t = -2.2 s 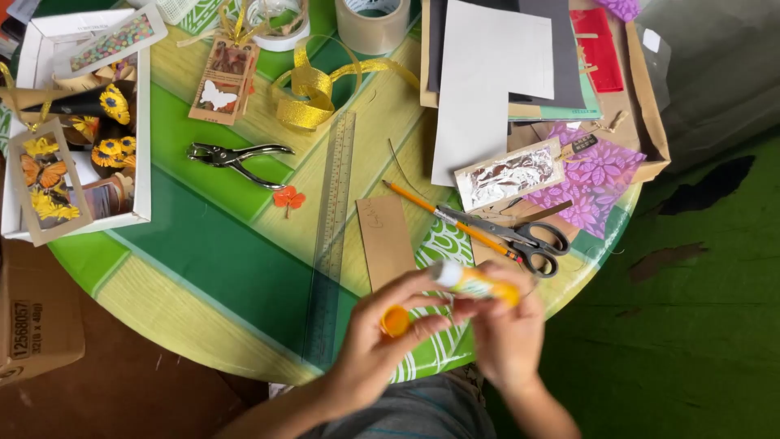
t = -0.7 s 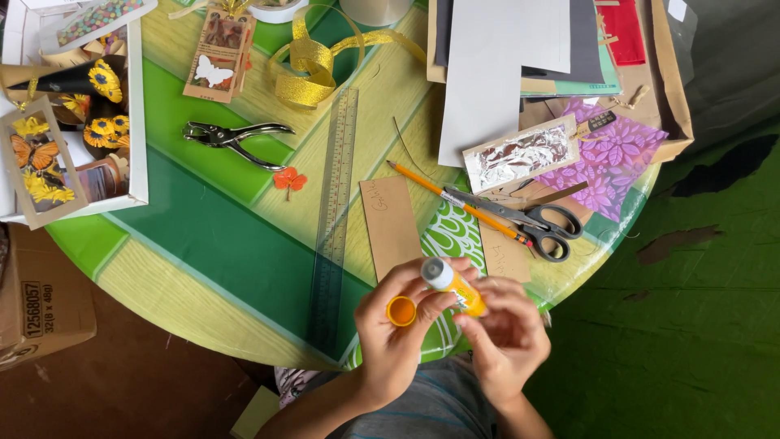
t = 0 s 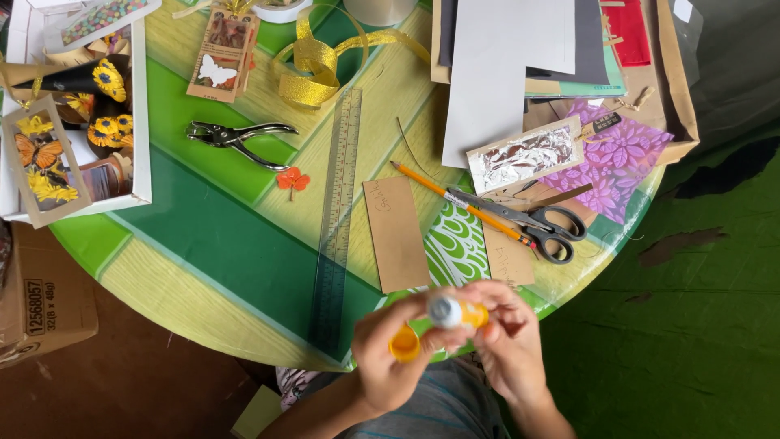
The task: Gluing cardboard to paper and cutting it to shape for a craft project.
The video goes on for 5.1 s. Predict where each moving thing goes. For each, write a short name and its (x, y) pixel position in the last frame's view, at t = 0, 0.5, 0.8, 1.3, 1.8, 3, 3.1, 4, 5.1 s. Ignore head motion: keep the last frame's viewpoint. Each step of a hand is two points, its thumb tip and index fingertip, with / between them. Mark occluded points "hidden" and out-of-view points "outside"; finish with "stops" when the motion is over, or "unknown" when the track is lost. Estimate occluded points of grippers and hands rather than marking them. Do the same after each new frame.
glue stick: (458, 313) (469, 305) (473, 312) (472, 340) (519, 264) (545, 223) (544, 224) (484, 241) (469, 235)
orange glue cap: (405, 344) (418, 332) (420, 332) (414, 351) (412, 340) (381, 190) (379, 180) stops
brown cardboard strip: (396, 234) (396, 234) (396, 234) (396, 234) (402, 242) (447, 291) (447, 291) (443, 274) (452, 279)
left hand: (461, 336)/(450, 302) (467, 313)/(474, 292) (466, 324)/(480, 300) (465, 355)/(487, 322) (422, 316)/(419, 279) (386, 184)/(379, 172) (387, 192)/(372, 169) (476, 374)/(447, 306) (466, 361)/(450, 309)
right hand: (486, 329)/(467, 294) (498, 331)/(464, 319) (481, 305)/(486, 342) (488, 308)/(481, 375) (537, 267)/(519, 248) (569, 220)/(542, 205) (549, 229)/(539, 208) (483, 259)/(491, 229) (458, 249)/(470, 221)

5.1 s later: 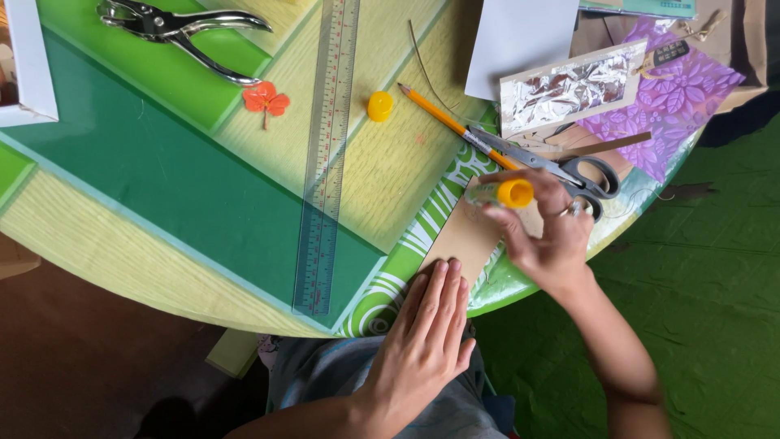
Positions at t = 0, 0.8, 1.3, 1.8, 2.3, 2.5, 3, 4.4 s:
glue stick: (500, 194) (477, 235) (492, 202) (532, 178) (504, 172) (503, 182) (514, 197) (519, 254)
left hand: (476, 335)/(465, 280) (475, 335)/(465, 282) (473, 333)/(467, 280) (473, 336)/(467, 281) (472, 333)/(467, 280) (473, 334)/(467, 280) (468, 328)/(467, 280) (449, 331)/(466, 286)
right hand: (483, 210)/(504, 177) (463, 255)/(483, 224) (477, 216)/(527, 181) (518, 201)/(549, 165) (491, 190)/(519, 156) (492, 201)/(521, 164) (498, 210)/(511, 184) (502, 264)/(528, 240)

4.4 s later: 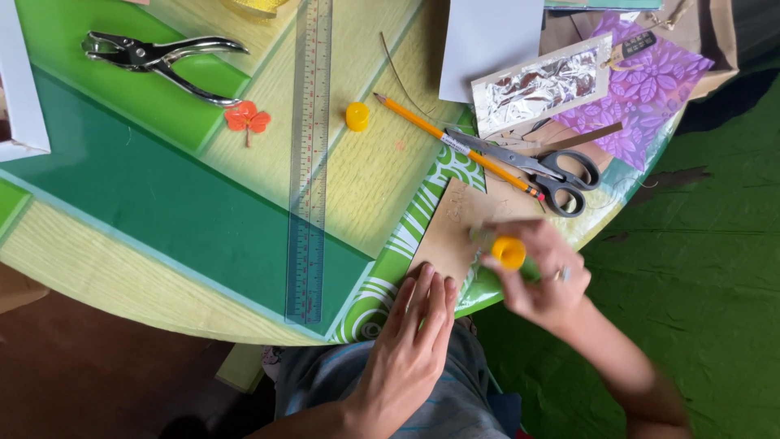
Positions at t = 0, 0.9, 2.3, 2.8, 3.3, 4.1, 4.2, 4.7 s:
glue stick: (497, 248) (480, 179) (467, 194) (450, 221) (425, 251) (444, 240) (429, 279) (464, 223)
left hand: (436, 328)/(450, 282) (438, 324)/(450, 281) (441, 334)/(430, 293) (435, 339)/(429, 295) (433, 342)/(429, 294) (424, 343)/(428, 295) stops
right hand: (482, 259)/(504, 233) (466, 199)/(495, 169) (455, 204)/(474, 180) (436, 239)/(450, 212) (427, 255)/(422, 242) (441, 254)/(444, 234) (431, 279)/(430, 269) (449, 237)/(469, 212)

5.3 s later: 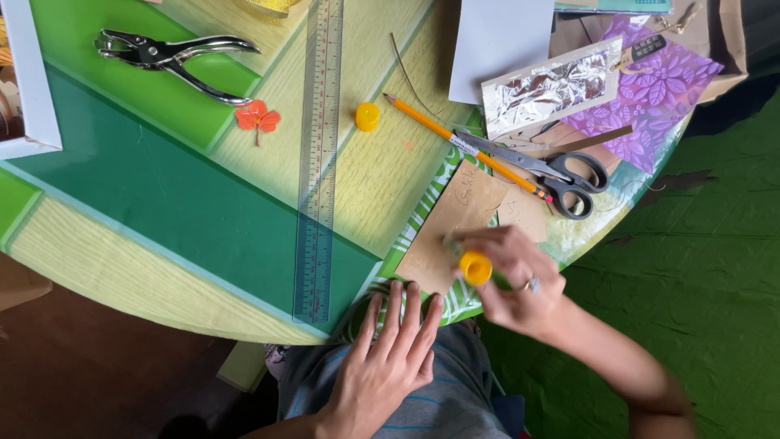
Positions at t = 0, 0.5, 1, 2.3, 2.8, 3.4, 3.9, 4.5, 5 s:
glue stick: (468, 260) (489, 227) (466, 302) (450, 303) (430, 286) (422, 301) (418, 292) (444, 288) (451, 314)
left hand: (432, 346)/(437, 296) (427, 344)/(438, 297) (428, 346)/(442, 300) (418, 341)/(432, 296) (416, 342)/(434, 297) (417, 334)/(438, 301) (417, 338)/(440, 299) (430, 348)/(439, 296) (408, 344)/(417, 299)
right hand: (462, 266)/(472, 254) (476, 243)/(495, 213) (470, 301)/(470, 292) (450, 310)/(446, 287) (426, 299)/(428, 274) (430, 306)/(415, 282) (425, 301)/(408, 274) (449, 289)/(439, 276) (462, 319)/(443, 298)

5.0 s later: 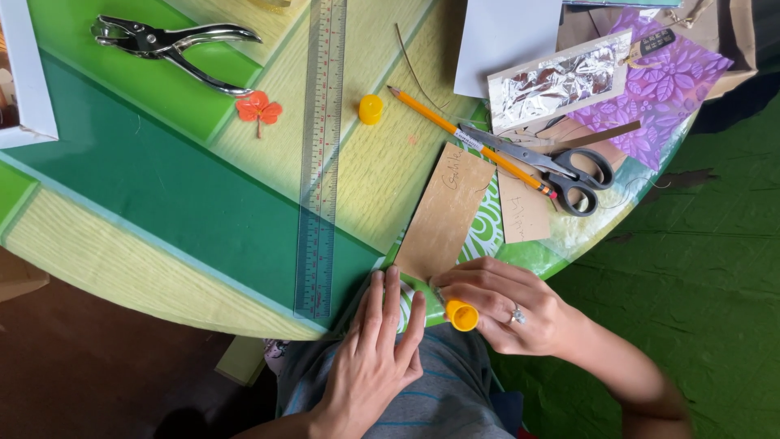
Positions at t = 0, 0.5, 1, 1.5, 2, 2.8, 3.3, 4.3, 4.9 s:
glue stick: (456, 309) (487, 279) (519, 171) (463, 292) (428, 318) (433, 329) (433, 342) (302, 158) (146, 94)
left hand: (409, 339)/(419, 293) (415, 335)/(424, 287) (416, 336)/(410, 282) (444, 357)/(406, 286) (443, 333)/(446, 295) (400, 316)/(420, 286) (395, 319)/(402, 286) (303, 163)/(301, 137) (138, 109)/(121, 52)
right hand: (467, 314)/(447, 293) (473, 294)/(482, 268) (503, 187)/(520, 168) (485, 281)/(454, 244) (456, 334)/(450, 296) (426, 343)/(455, 321) (433, 344)/(456, 338) (581, 237)/(566, 234) (556, 39)/outside

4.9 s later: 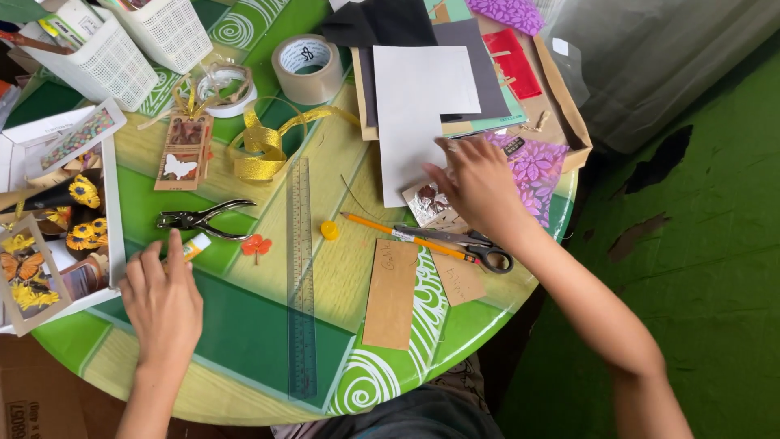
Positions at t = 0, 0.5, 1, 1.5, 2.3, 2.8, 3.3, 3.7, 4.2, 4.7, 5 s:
glue stick: (185, 254) (162, 255) stops
cardboard-framed shiny bookmark: (439, 199) (449, 192) (301, 123) (168, 156) (148, 154) (148, 154) (148, 154) (148, 154) (148, 154) (148, 154) hidden
L-shaped white paper sheet: (414, 110) (414, 110) (374, 120) (386, 107) (430, 56) (354, 141) (346, 98) (370, 101) (472, 119) (367, 171) (391, 159)
left hand: (180, 265)/(173, 233) (210, 259)/(193, 230) (285, 165)/(292, 157) (164, 175)/(148, 163) (341, 166)/(327, 128) (319, 144)/(339, 134) (313, 156)/(326, 148) (329, 170)/(341, 164) (318, 171)/(354, 173) (315, 203)/(332, 184) (139, 83)/(164, 100)
right hand: (425, 170)/(438, 140) (463, 179)/(452, 174) (335, 118)/(326, 64) (369, 205)/(353, 155) (582, 48)/(580, 33) (389, 271)/(372, 275) (445, 242)/(438, 214) (439, 229)/(425, 193) (503, 202)/(441, 183) (467, 224)/(457, 191) (476, 220)/(477, 244)

